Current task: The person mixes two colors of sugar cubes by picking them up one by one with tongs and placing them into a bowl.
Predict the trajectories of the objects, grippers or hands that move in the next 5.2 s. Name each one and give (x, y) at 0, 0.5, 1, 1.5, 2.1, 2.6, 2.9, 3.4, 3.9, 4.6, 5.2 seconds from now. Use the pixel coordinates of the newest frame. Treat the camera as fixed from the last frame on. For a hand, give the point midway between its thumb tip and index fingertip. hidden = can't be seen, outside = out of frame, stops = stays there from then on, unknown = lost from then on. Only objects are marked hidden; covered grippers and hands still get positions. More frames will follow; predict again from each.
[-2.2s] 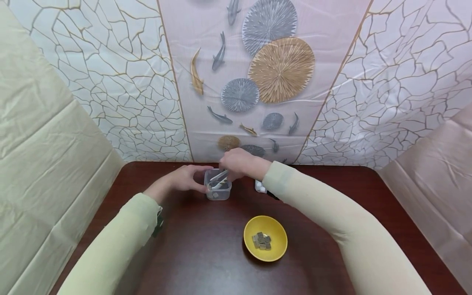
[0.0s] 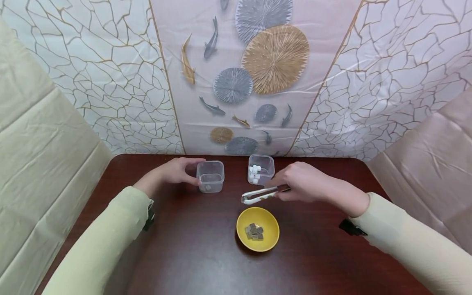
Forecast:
white-tipped metal tongs: (264, 194) (276, 211) (273, 219) (247, 185) (223, 166) (216, 171) (214, 173) (212, 170) (212, 170) (213, 172) (224, 165)
brown sugar cube: (244, 198) (255, 217) (258, 223) (260, 229) stops
right hand: (277, 191) (288, 209) (283, 216) (258, 183) (234, 163) (230, 167) (226, 170) (225, 168) (225, 167) (224, 169) (235, 165)

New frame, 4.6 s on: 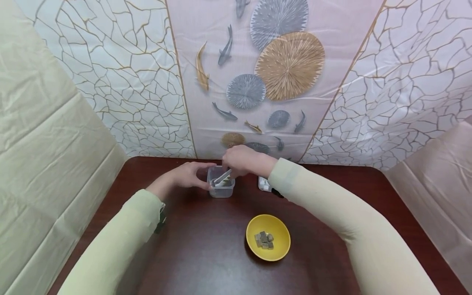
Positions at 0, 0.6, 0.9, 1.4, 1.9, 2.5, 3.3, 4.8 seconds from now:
white-tipped metal tongs: (223, 176) (235, 170) (248, 176) (275, 201) (282, 219) (279, 219) (244, 173) (222, 175)
brown sugar cube: hidden (222, 177) (231, 183) (255, 206) (264, 224) (259, 231) stops
right hand: (235, 174) (246, 170) (259, 175) (289, 198) (295, 217) (293, 215) (254, 170) (233, 173)

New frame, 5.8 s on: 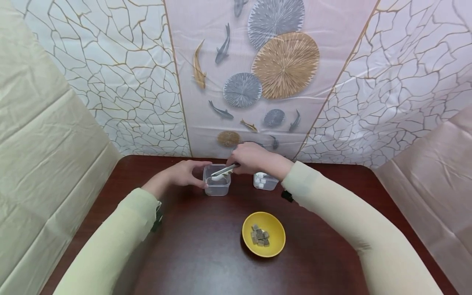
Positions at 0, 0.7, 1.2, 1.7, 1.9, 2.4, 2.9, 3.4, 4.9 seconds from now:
white-tipped metal tongs: (225, 170) (253, 181) (273, 208) (270, 224) (268, 221) (248, 184) (228, 171) (220, 176) (218, 176)
brown sugar cube: (212, 176) (234, 187) (253, 214) (252, 233) (251, 238) stops
right hand: (237, 170) (265, 179) (285, 205) (283, 220) (280, 217) (260, 180) (240, 168) (230, 173) (228, 173)

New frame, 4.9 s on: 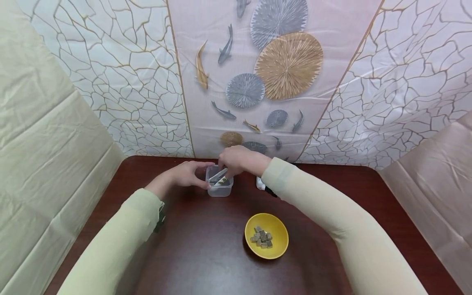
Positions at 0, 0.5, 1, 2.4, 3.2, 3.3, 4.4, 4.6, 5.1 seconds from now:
white-tipped metal tongs: (221, 176) (222, 175) (235, 172) (282, 220) (287, 216) (288, 214) (291, 177) (291, 176) (293, 170)
brown sugar cube: hidden (212, 182) (221, 180) (264, 226) (264, 234) (264, 234) hidden hidden hidden
left hand: (218, 174) (218, 174) (218, 174) (218, 174) (221, 169) (228, 168) (268, 168) stops
right hand: (230, 173) (234, 173) (247, 171) (295, 217) (299, 215) (300, 213) (306, 176) (306, 176) (305, 170)

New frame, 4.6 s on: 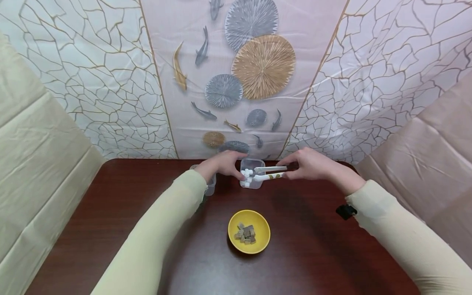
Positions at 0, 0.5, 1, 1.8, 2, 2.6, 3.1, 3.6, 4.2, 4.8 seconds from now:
white-tipped metal tongs: (271, 173) (273, 167) (265, 164) (257, 167) (256, 167) (259, 166) (269, 167) (271, 198) (262, 221) (267, 175)
white sugar cube: hidden hidden hidden hidden (248, 173) (247, 171) (253, 171) (251, 204) (243, 233) (243, 237)
right hand: (284, 172) (284, 166) (276, 163) (267, 164) (268, 165) (269, 164) (279, 165) (281, 195) (273, 215) (281, 173)

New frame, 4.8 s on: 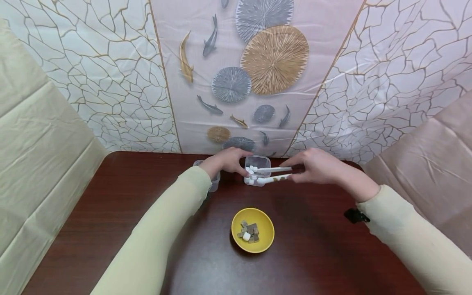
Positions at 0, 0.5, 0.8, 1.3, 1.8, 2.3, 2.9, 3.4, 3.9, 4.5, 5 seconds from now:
white-tipped metal tongs: (274, 174) (272, 163) (268, 165) (264, 168) (262, 170) (262, 169) (272, 163) (274, 188) (265, 218) (272, 187) (270, 162)
white sugar cube: hidden hidden hidden hidden hidden (254, 176) (257, 169) (255, 194) (247, 229) (241, 226) (241, 226)
right hand: (288, 173) (284, 162) (280, 164) (277, 165) (275, 166) (273, 165) (284, 162) (287, 185) (279, 215) (285, 185) (282, 161)

